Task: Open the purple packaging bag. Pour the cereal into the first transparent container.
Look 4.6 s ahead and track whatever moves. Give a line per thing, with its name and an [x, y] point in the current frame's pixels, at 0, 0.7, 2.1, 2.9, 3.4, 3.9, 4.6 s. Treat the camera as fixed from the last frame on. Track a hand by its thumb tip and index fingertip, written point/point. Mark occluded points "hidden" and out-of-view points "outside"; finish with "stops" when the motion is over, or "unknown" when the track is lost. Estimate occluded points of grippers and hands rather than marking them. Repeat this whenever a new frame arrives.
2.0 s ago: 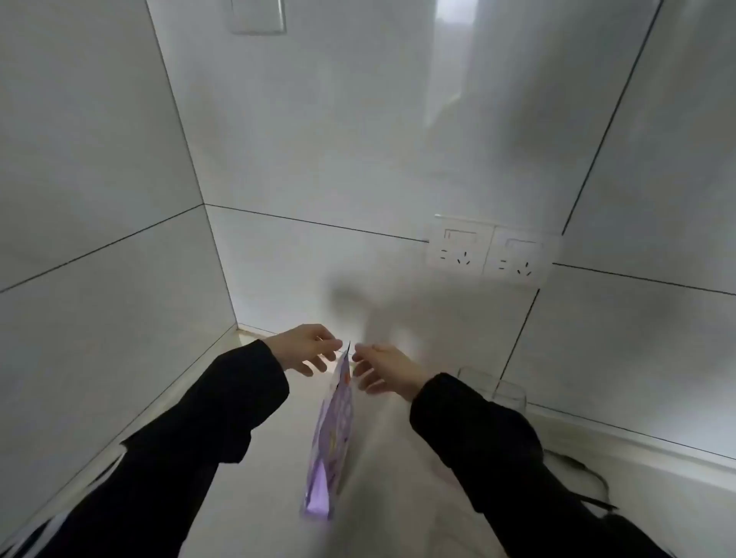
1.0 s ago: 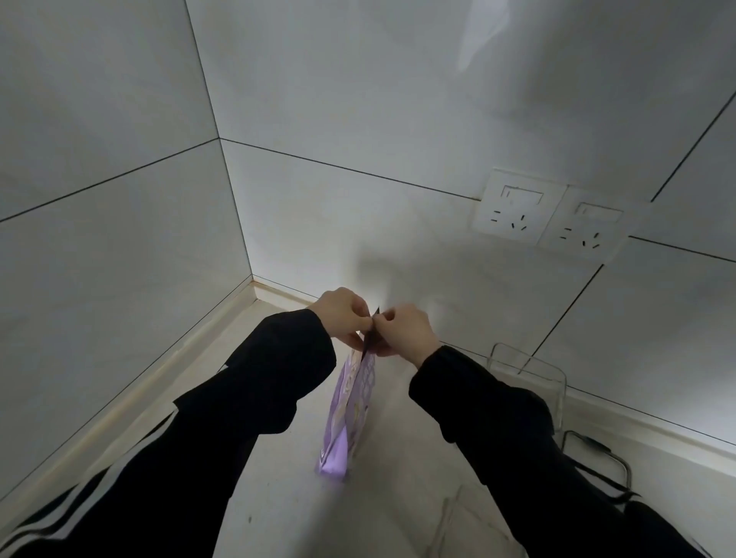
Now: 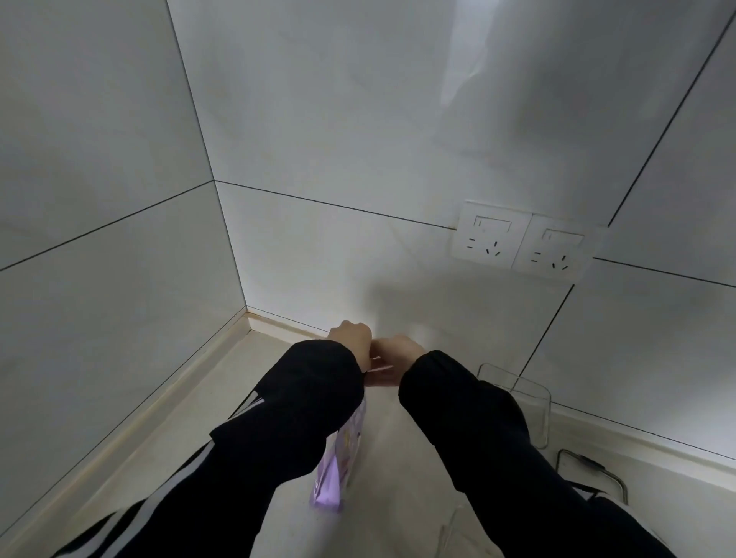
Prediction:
purple cereal bag: [342, 449] [346, 442] [344, 433] [350, 431] [380, 411] [385, 381] [368, 364]
left hand: [370, 351]/[358, 345] [363, 351]/[356, 369] [331, 373]/[330, 374] [346, 365]/[347, 366] [321, 345]/[323, 359] [347, 389]/[382, 400] [320, 364]/[345, 372]
right hand: [361, 355]/[357, 359] [348, 353]/[365, 363] [378, 382]/[372, 386] [386, 392]/[374, 404] [402, 354]/[381, 371] [454, 330]/[443, 346] [567, 415]/[566, 365]

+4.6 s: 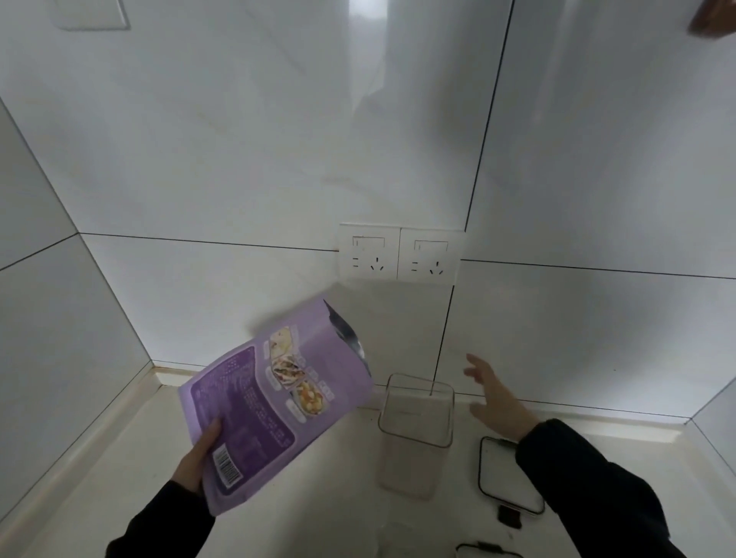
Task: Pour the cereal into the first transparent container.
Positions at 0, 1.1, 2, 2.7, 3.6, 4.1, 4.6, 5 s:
purple cereal bag: [276, 400] [285, 401] [296, 401] [308, 394] [324, 385] [334, 377] [341, 374] [349, 370]
tall clear container: [414, 437] [434, 439] [438, 440] [435, 442] [444, 448] stops
left hand: [222, 413]/[250, 415] [242, 408]/[253, 408] [271, 420]/[258, 395] [268, 402]/[266, 377] [281, 385]/[283, 366] [292, 378]/[296, 356] [311, 390]/[305, 355] [312, 381]/[310, 351]
right hand: [470, 407]/[465, 359] [411, 467]/[421, 380] [407, 469]/[417, 382] [405, 468]/[416, 381] [411, 466]/[427, 380] [411, 464]/[427, 384] [414, 463]/[427, 382] [415, 463]/[433, 381]

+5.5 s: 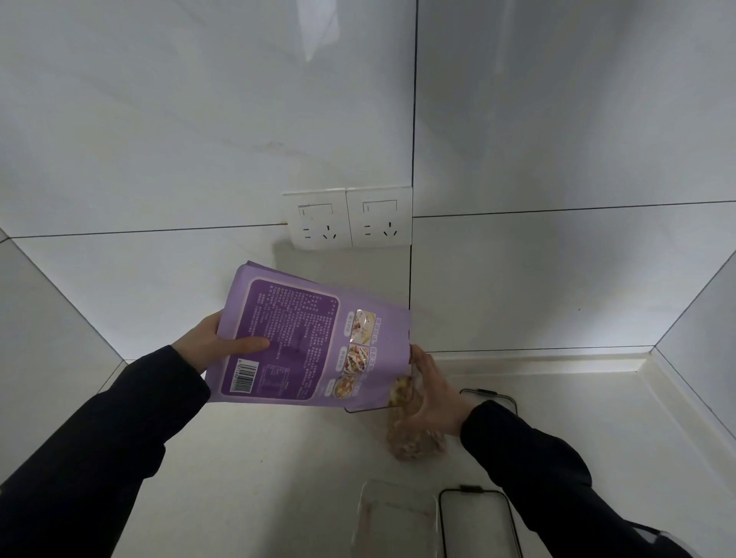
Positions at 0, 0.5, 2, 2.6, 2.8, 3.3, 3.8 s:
purple cereal bag: [311, 341] [314, 340] [332, 328] [336, 328] [336, 328] [330, 331] [322, 346]
left hand: [270, 344]/[270, 322] [274, 341]/[274, 321] [312, 321]/[300, 292] [301, 330]/[304, 291] [303, 328]/[305, 291] [302, 326]/[292, 300] [278, 344]/[273, 330]
right hand: [393, 424]/[406, 345] [392, 425]/[411, 345] [400, 425]/[411, 348] [402, 425]/[415, 347] [402, 424]/[415, 347] [402, 424]/[415, 346] [406, 432]/[421, 354]

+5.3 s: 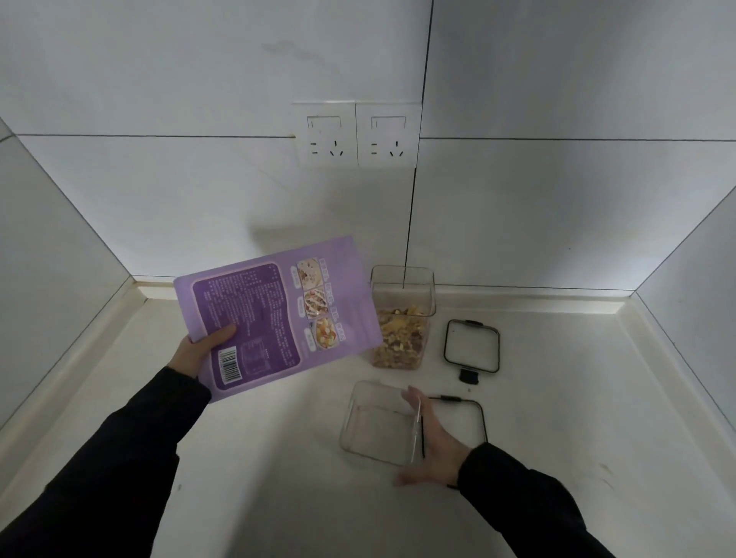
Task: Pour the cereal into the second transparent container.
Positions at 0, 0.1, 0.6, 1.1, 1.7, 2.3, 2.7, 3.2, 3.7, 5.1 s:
purple cereal bag: [278, 316] [276, 325] [284, 359] [295, 362] [305, 361] [314, 359] [313, 359] [313, 354] [330, 346] [351, 347]
left hand: [244, 325]/[239, 316] [241, 339]/[238, 323] [239, 362]/[236, 345] [256, 361]/[249, 337] [278, 358]/[273, 327] [294, 342]/[285, 315] [268, 379]/[279, 310] [269, 362]/[277, 303] [295, 354]/[302, 293] [315, 382]/[311, 353]
right hand: [391, 491]/[412, 388] [382, 477]/[408, 388] [389, 442]/[399, 363] [383, 445]/[407, 341] [387, 442]/[408, 338] [394, 446]/[412, 351] [392, 446]/[412, 349] [395, 449]/[417, 344] [396, 450]/[425, 348] [441, 360]/[430, 359]

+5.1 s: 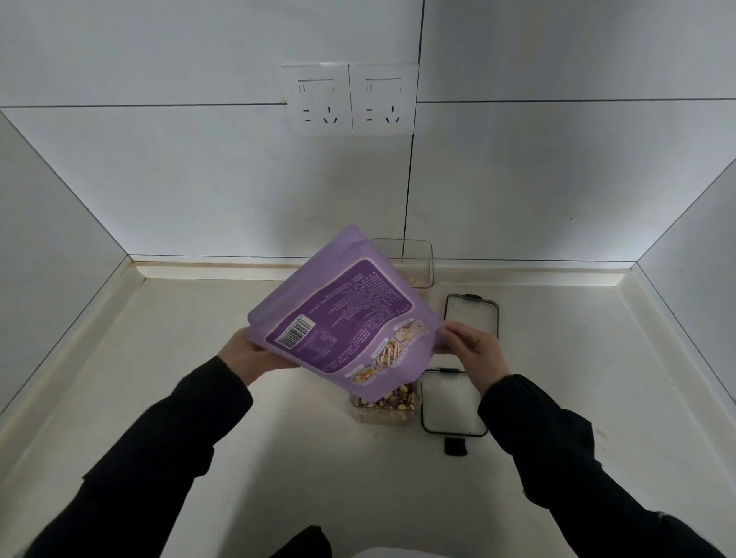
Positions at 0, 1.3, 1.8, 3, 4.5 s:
purple cereal bag: [348, 319] [372, 305] [378, 306] [352, 308] [258, 279]
left hand: [313, 352]/[308, 325] [319, 311]/[328, 300] [318, 315]/[321, 304] [300, 327]/[256, 270] [245, 358]/[240, 351]
right hand: [439, 331]/[428, 330] [451, 346]/[438, 345] [455, 342]/[444, 338] [435, 307]/[425, 306] [451, 335]/[452, 331]

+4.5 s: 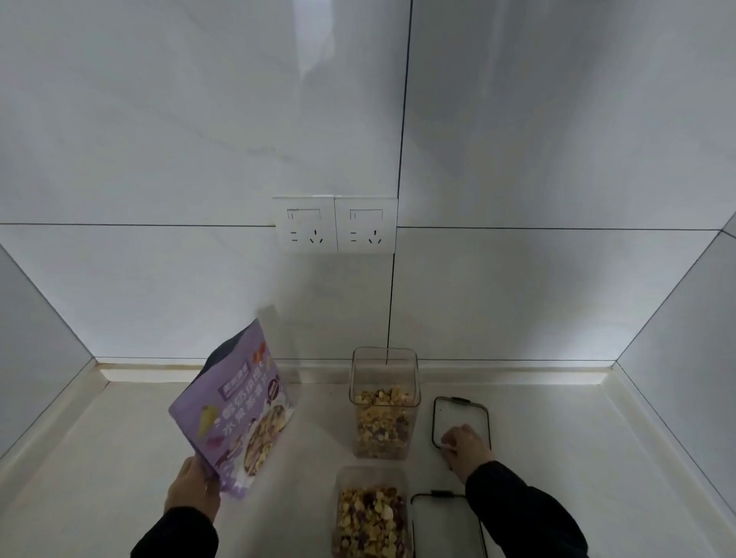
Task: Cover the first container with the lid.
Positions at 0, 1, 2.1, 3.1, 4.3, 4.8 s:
clear lid with black rim: [461, 423] [460, 335] [376, 374] [386, 373] stops
left hand: [211, 488]/[207, 478] [275, 497]/[269, 509] [340, 338]/[344, 350] [354, 352]/[349, 356] [348, 352]/[350, 359] [349, 353]/[353, 343]
right hand: [442, 448]/[442, 442] [451, 359]/[456, 353] [411, 356]/[410, 357] [416, 351]/[416, 346] [416, 354]/[413, 351] [413, 346]/[400, 341]

